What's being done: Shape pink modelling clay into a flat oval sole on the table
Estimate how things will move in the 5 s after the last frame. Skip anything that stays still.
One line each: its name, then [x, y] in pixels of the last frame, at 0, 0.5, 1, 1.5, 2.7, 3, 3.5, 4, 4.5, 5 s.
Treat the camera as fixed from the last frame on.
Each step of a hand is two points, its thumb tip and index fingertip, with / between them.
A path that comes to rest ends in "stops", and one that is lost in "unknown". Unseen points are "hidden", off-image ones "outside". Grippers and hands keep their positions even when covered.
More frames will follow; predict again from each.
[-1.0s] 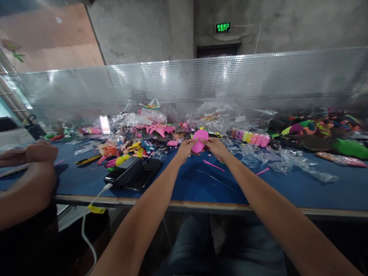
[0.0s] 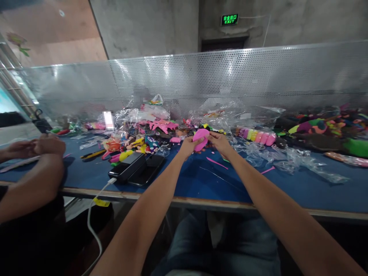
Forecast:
pink modelling clay piece: [201, 140] [205, 142] [207, 142] [205, 139] [198, 183] stops
left hand: [207, 137]/[205, 140] [210, 142]/[207, 147] [209, 142]/[206, 146] [206, 137]/[205, 140] [196, 207]/[194, 179] [196, 207]/[196, 175] [193, 212]/[190, 174] [199, 213]/[195, 173] [198, 212]/[193, 175] [194, 202]/[191, 175]
right hand: [205, 135]/[201, 136] [204, 137]/[202, 137] [206, 136]/[205, 139] [209, 132]/[206, 135] [201, 195]/[192, 174] [198, 204]/[193, 172] [196, 193]/[191, 170] [199, 176]/[194, 169] [194, 189]/[188, 169] [200, 200]/[190, 173]

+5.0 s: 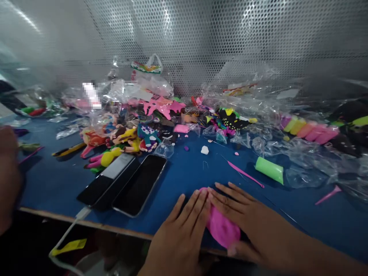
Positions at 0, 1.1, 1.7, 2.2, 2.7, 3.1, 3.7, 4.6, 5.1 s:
pink modelling clay piece: [221, 222] [220, 217] [223, 219] [226, 224] [225, 221] [219, 214] [204, 184] [224, 132] [216, 132]
left hand: [217, 252]/[210, 202] [215, 249]/[223, 229] [220, 235]/[216, 192] [234, 259]/[232, 206] [241, 251]/[241, 225] [242, 245]/[239, 231] [197, 164]/[196, 177] [218, 112]/[229, 107] [204, 110]/[241, 113]
right hand: [229, 255]/[208, 200] [217, 211]/[206, 184] [224, 202]/[211, 189] [232, 186]/[218, 183] [230, 189]/[218, 186] [229, 188]/[217, 184] [209, 200]/[201, 189] [246, 134]/[242, 123] [207, 141]/[208, 108]

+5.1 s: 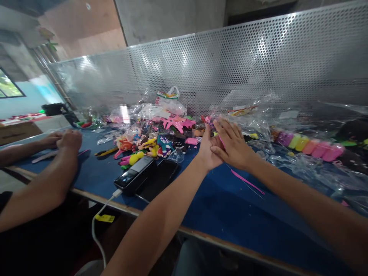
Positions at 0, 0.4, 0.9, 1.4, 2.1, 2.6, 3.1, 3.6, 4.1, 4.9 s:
pink modelling clay piece: [219, 140] [229, 142] [228, 148] [227, 151] [227, 142] [213, 162] [205, 200] [206, 200] [205, 199] [206, 203]
left hand: [209, 124]/[237, 127] [223, 128]/[228, 131] [233, 134]/[234, 135] [229, 132]/[233, 134] [231, 133]/[237, 133] [222, 152]/[214, 141] [201, 204]/[211, 191] [200, 212]/[211, 190] [195, 211]/[202, 185] [210, 212]/[213, 188]
right hand: [211, 147]/[212, 123] [233, 137]/[232, 144] [231, 146]/[231, 149] [225, 155]/[227, 154] [225, 155]/[224, 156] [234, 142]/[226, 154] [221, 222]/[205, 201] [219, 199]/[204, 187] [211, 217]/[199, 185] [213, 190]/[208, 176]

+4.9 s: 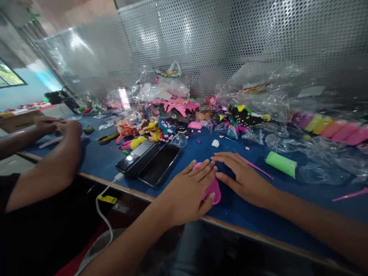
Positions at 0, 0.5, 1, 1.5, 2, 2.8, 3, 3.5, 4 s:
pink plastic sculpting knife: [259, 169] [253, 165] [248, 161] [249, 162] [253, 164] [258, 161] [222, 163] [200, 160] [205, 154]
left hand: [213, 196]/[217, 173] [224, 212]/[218, 172] [223, 218]/[222, 174] [223, 214]/[221, 175] [221, 216]/[217, 170] [210, 221]/[209, 177] [214, 208]/[211, 170] [226, 215]/[222, 174] [227, 206]/[216, 170]
right hand: [218, 175]/[212, 161] [225, 166]/[215, 158] [256, 167]/[265, 172] [261, 167]/[264, 172] [263, 169]/[269, 178] [268, 170]/[269, 175] [234, 163]/[228, 166] [209, 162]/[201, 162] [215, 153]/[209, 155]

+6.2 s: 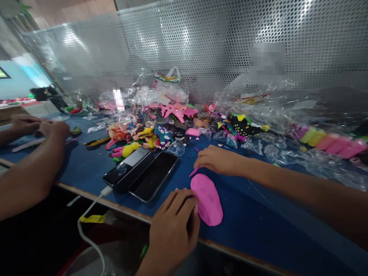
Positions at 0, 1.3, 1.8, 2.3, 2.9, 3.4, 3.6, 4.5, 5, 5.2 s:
pink plastic sculpting knife: [194, 172] [223, 164] [222, 170] [218, 172] [288, 262] [328, 225] [288, 194] [213, 182] [206, 184] [210, 178]
thin metal wire: [287, 217] [287, 217] [287, 217] [287, 217] [272, 220] [268, 188] [268, 188] hidden hidden hidden
left hand: [193, 208]/[202, 205] [202, 184]/[211, 174] [209, 194]/[210, 173] [197, 187]/[202, 168] [206, 199]/[210, 188] [222, 220]/[221, 187] [232, 232]/[220, 183] [202, 214]/[213, 210] [195, 209]/[204, 198] [197, 209]/[206, 196]
right hand: [199, 165]/[196, 170] [229, 164]/[223, 164] [228, 170]/[222, 170] [227, 174]/[221, 173] outside/[274, 245] [331, 250]/[310, 211] [300, 210]/[283, 188] [212, 172]/[222, 179] [204, 180]/[220, 184] [204, 172]/[223, 179]

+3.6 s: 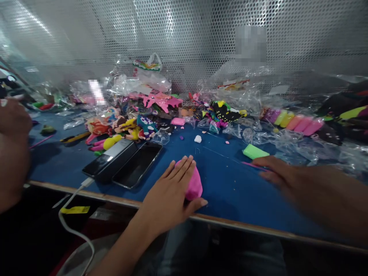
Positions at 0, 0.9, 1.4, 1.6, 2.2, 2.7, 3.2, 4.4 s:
pink plastic sculpting knife: [255, 166] [195, 165] [188, 167] [190, 161] [188, 161] [189, 163] [186, 161] [194, 165]
left hand: [207, 203]/[199, 165] [181, 192]/[192, 187] [176, 189]/[184, 178] [178, 189]/[186, 177] [176, 187]/[182, 184] [175, 188]/[180, 188] [176, 190]/[181, 191] [182, 178]/[188, 159]
right hand: [262, 177]/[252, 163] [194, 156]/[203, 162] [186, 164]/[200, 166] [184, 156]/[202, 161] [187, 153]/[194, 160] [187, 150]/[196, 161] [186, 148]/[193, 156] [197, 153]/[203, 160]

